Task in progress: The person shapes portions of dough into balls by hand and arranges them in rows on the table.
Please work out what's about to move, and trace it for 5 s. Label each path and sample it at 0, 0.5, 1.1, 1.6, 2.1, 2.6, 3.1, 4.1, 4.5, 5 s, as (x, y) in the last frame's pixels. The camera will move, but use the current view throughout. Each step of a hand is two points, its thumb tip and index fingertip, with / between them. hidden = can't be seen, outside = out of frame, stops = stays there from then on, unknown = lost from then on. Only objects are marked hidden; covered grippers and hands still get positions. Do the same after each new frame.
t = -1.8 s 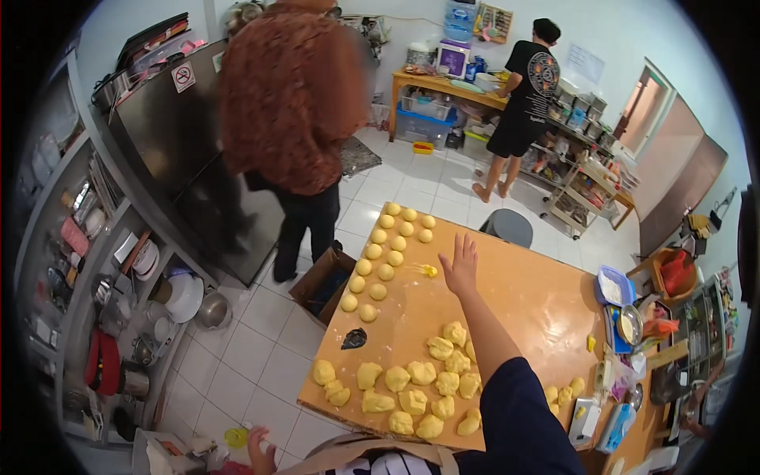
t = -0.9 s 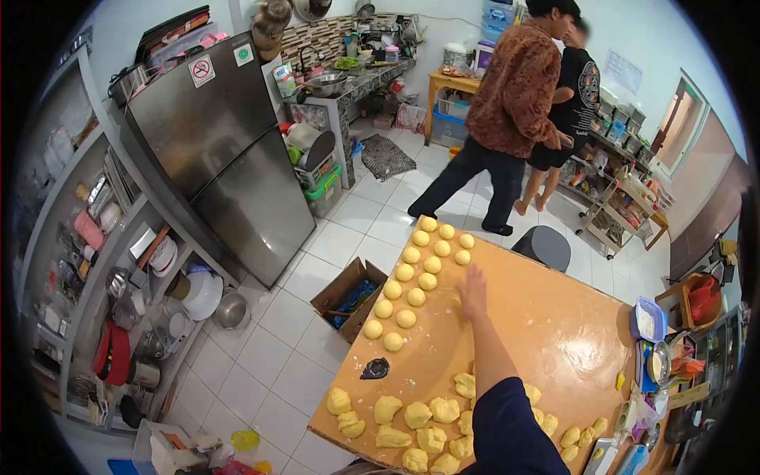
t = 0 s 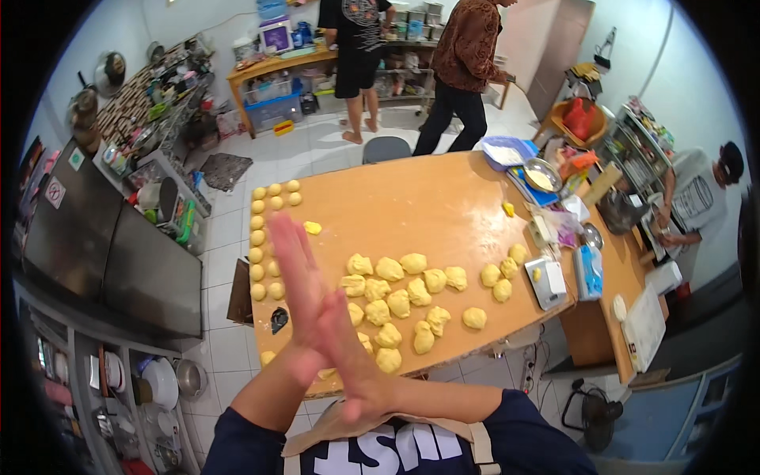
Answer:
left hand: (340, 390)/(302, 253) (269, 363)/(287, 307) (286, 408)/(281, 375) (309, 403)/(301, 367) (317, 406)/(307, 373) (318, 408)/(306, 375) (340, 409)/(329, 372) (379, 409)/(381, 403) (413, 410)/(415, 404) (431, 409)/(434, 397)
right hand: (365, 394)/(321, 288) (467, 307)/(469, 290) (467, 314)/(469, 304) (449, 318)/(453, 314) (458, 331)/(463, 323) (468, 312)/(473, 307) (458, 306)/(463, 302) (457, 334)/(461, 325) (458, 331)/(461, 323) (456, 319)/(460, 312)

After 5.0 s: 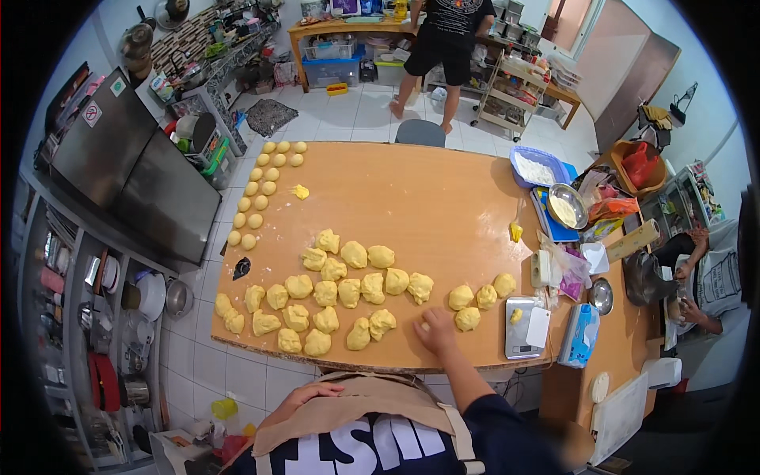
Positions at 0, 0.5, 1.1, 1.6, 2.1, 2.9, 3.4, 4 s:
yellow dough portion: (426, 325) (428, 333) (430, 342) (422, 333) (419, 342) (387, 340) (268, 323) (257, 318)
left hand: (329, 407)/(337, 397) (335, 409)/(346, 397) (336, 412)/(344, 396) (339, 409)/(348, 394) (338, 409)/(347, 393) (293, 352)/(311, 341) (235, 301)/(263, 308) (240, 314)/(255, 303)
right hand: (415, 330)/(422, 325) (400, 338)/(411, 328) (417, 344)/(428, 334) (407, 340)/(418, 327) (408, 350)/(418, 330) (377, 353)/(403, 329) (257, 341)/(251, 328) (254, 328)/(244, 317)

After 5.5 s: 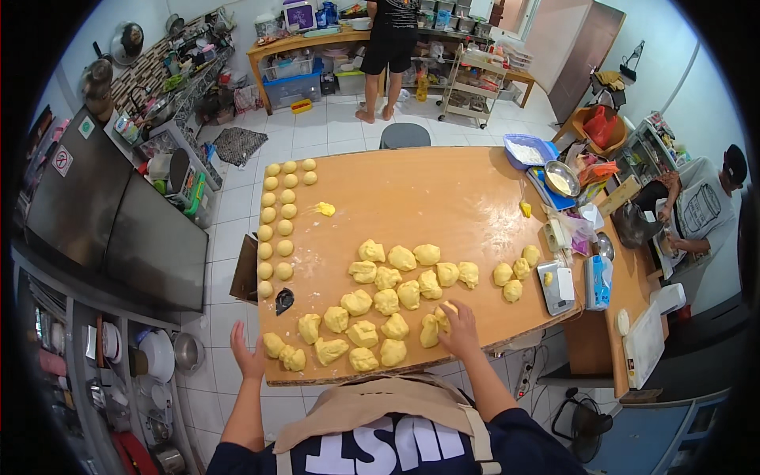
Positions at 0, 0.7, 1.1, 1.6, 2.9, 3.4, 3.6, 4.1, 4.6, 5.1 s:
yellow dough portion: (445, 316) (477, 323) (465, 332) (477, 326) hidden (475, 309) (472, 314) (466, 325) (467, 319) (467, 313)
left hand: (260, 338)/(241, 323) (317, 377)/(297, 363) (339, 392)/(319, 378) (356, 402)/(340, 388) (373, 400)/(363, 384) (371, 406)/(362, 391) (373, 405)/(365, 389) (373, 409)/(365, 393) (374, 411)/(368, 395) (379, 409)/(373, 393)
right hand: (440, 332)/(441, 307) (489, 325)/(491, 306) (465, 346)/(455, 332) (469, 336)/(465, 322) (473, 335)/(471, 324) (464, 317)/(470, 303) (449, 340)/(453, 325) (462, 344)/(461, 333) (465, 328)/(468, 321) (458, 319)/(460, 311)

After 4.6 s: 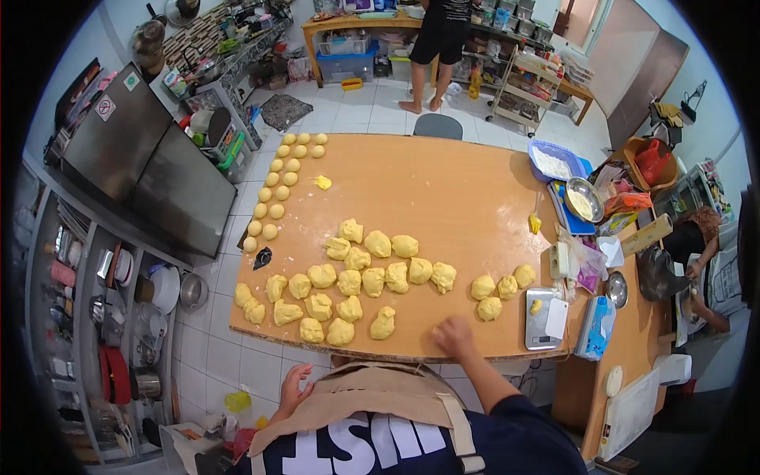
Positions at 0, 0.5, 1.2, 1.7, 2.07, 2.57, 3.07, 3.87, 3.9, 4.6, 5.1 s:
yellow dough portion: (433, 324) (435, 318) (435, 322) (435, 325) hidden hidden hidden (437, 322) (434, 321) (448, 333) (445, 323)
right hand: (430, 334)/(436, 326) (424, 322)/(429, 315) (418, 340)/(423, 330) (479, 299)/(479, 288) (421, 331)/(417, 314) (428, 350)/(423, 339) (428, 333)/(430, 323) (426, 330)/(434, 321) (422, 326)/(430, 316) (435, 339)/(444, 324) (431, 332)/(443, 312)

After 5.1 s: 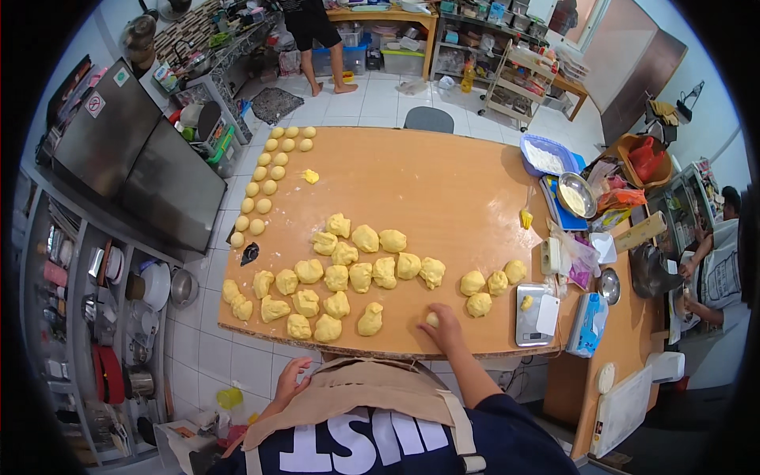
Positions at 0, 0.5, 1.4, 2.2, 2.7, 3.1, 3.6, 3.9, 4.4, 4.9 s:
yellow dough portion: (432, 319) (428, 320) (277, 315) (246, 311) (235, 303) (242, 308) (229, 312) (241, 308) (234, 319) (253, 311)
left hand: (309, 376)/(309, 359) (312, 373)/(314, 354) (264, 288)/(300, 289) (249, 290)/(273, 292) (234, 288)/(260, 283) (241, 287)/(273, 293) (228, 298)/(257, 290) (241, 292)/(269, 298) (234, 313)/(260, 294) (251, 313)/(274, 293)
right hand: (419, 328)/(431, 308) (414, 330)/(428, 305) (309, 332)/(302, 319) (262, 325)/(250, 320) (256, 311)/(247, 296) (262, 325)/(249, 306) (250, 321)/(239, 305) (261, 326)/(247, 308) (252, 329)/(239, 315) (271, 332)/(252, 316)

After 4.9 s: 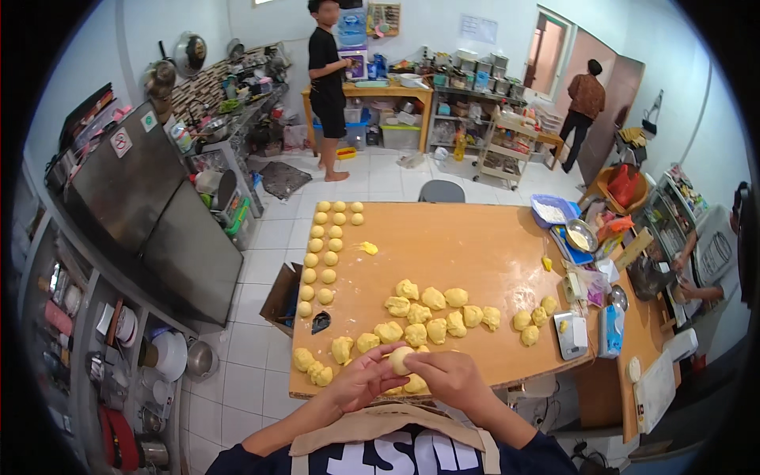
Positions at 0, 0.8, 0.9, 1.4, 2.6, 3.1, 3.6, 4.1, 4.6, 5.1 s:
yellow dough portion: (401, 360) (357, 362) (324, 349) (304, 328) stops
yellow dough portion: (303, 359) (303, 359) (303, 359) (303, 359) (379, 331) (489, 365) (486, 376) (489, 365) hidden hidden
left hand: (394, 364)/(403, 345) (354, 364)/(351, 348) (328, 352)/(319, 338) (307, 335)/(302, 319) (386, 341)/(390, 323) (482, 384)/(490, 356) (382, 399)/(373, 380) (362, 444)/(356, 432) stops
right hand: (425, 373)/(410, 361) (425, 366)/(423, 356) (441, 369)/(440, 356) (475, 391)/(478, 380) (500, 369)/(504, 358) (544, 367)/(547, 361) (483, 380)/(476, 363) (485, 367)/(484, 357) (473, 356)/(479, 348) (470, 362)/(476, 352)

